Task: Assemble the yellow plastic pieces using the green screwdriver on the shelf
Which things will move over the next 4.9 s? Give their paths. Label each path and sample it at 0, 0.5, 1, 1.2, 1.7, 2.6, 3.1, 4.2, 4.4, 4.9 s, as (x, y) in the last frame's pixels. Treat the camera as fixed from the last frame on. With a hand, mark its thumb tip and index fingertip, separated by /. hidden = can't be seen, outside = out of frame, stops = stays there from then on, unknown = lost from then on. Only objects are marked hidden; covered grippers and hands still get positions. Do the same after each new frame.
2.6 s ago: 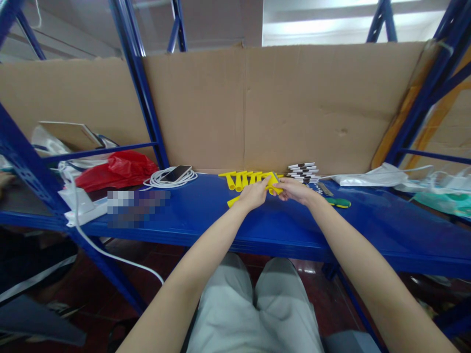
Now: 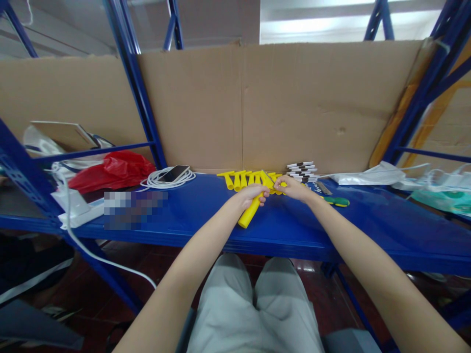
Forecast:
green and yellow screwdriver: (334, 201) (334, 201) (334, 201) (334, 201) (334, 201) hidden hidden (295, 183) stops
left hand: (269, 192)/(268, 189) (269, 191)/(267, 188) (267, 189)/(266, 186) (267, 189)/(266, 186) (267, 188)/(266, 184) (263, 185)/(261, 182) (263, 187)/(261, 184) stops
right hand: (276, 186)/(276, 188) (274, 183)/(274, 186) (274, 182)/(274, 184) (273, 182)/(274, 184) (270, 180)/(272, 178) unknown

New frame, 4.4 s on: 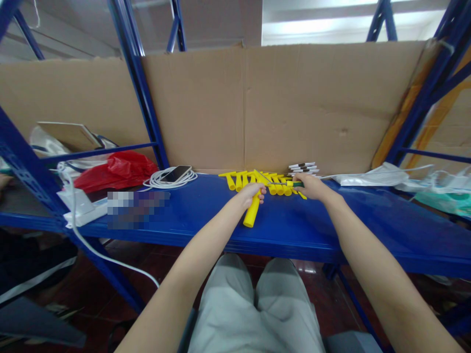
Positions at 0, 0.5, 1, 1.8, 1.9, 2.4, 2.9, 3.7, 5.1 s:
green and yellow screwdriver: (297, 183) (297, 184) (294, 180) (289, 179) (290, 179) (291, 175) (291, 174) stops
right hand: (295, 188)/(293, 185) (295, 187)/(293, 185) (290, 183)/(287, 178) (292, 178)/(294, 173) (291, 175)/(295, 171) (288, 172)/(294, 171) (286, 173)/(293, 169) (290, 170)/(293, 169) (296, 162)/(293, 162)

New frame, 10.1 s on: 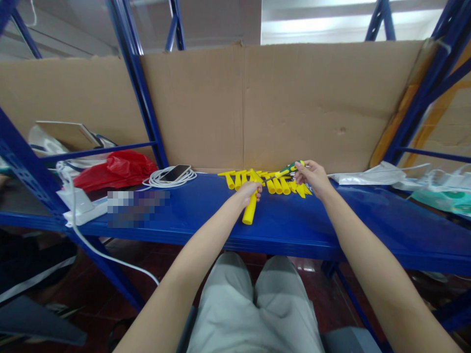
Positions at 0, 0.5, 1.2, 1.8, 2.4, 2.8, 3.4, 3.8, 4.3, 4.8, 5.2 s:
yellow T-shaped plastic handle: (252, 201) (252, 201) (252, 201) (252, 200) (253, 198) (253, 199) (256, 193) stops
green and yellow screwdriver: (289, 170) (290, 171) (290, 171) (295, 176) (289, 186) (285, 193) stops
left hand: (262, 188)/(260, 185) (262, 188)/(260, 184) (262, 187)/(260, 184) (261, 185)/(260, 182) (261, 185)/(260, 175) (265, 190)/(264, 175) (261, 190)/(269, 181) (264, 191)/(272, 182) (264, 193)/(273, 184) stops
right hand: (294, 162)/(298, 166) (293, 161)/(296, 166) (292, 160)/(298, 168) (300, 163)/(303, 169) (290, 183)/(294, 183) (290, 194)/(291, 192) (296, 196)/(295, 194) (320, 188)/(312, 185) (315, 193)/(310, 189) (313, 193)/(312, 193) (307, 188)/(306, 189)

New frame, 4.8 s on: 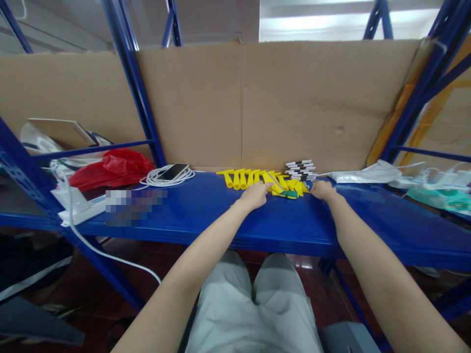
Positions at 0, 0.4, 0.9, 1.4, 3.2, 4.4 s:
left hand: (264, 191)/(272, 185) (264, 192)/(272, 185) (266, 191)/(274, 184) (265, 191)/(273, 183) (271, 185)/(265, 168) (271, 187)/(264, 170)
right hand: (311, 191)/(310, 192) (305, 187)/(304, 187) (277, 185)/(277, 187) (277, 185)/(277, 186) (320, 187)/(319, 188) (315, 188)/(314, 187)

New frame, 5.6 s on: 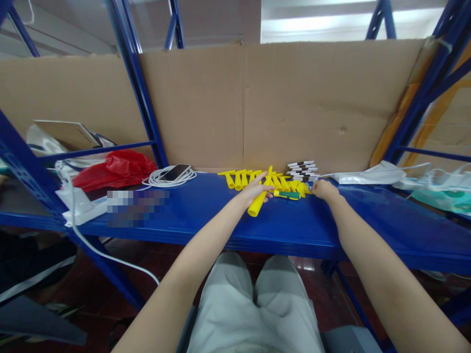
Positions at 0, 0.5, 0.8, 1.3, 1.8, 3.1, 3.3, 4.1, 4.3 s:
green and yellow screwdriver: (287, 194) (287, 194) (287, 194) (287, 194) (287, 194) (287, 194) (287, 194) (296, 185) (297, 182)
left hand: (273, 186)/(267, 171) (273, 187)/(265, 171) (273, 187)/(265, 171) (273, 188)/(267, 172) (276, 191)/(275, 175) (267, 183)/(263, 171) (267, 183)/(259, 172) (265, 189)/(259, 177) (267, 188)/(259, 177)
right hand: (313, 191)/(311, 191) (317, 191)/(313, 192) (317, 192)/(312, 193) (316, 190)/(314, 193) (282, 173)/(284, 175) (286, 188)/(289, 190) (288, 195)/(290, 195) (297, 189)/(293, 184) (298, 186)/(295, 181)

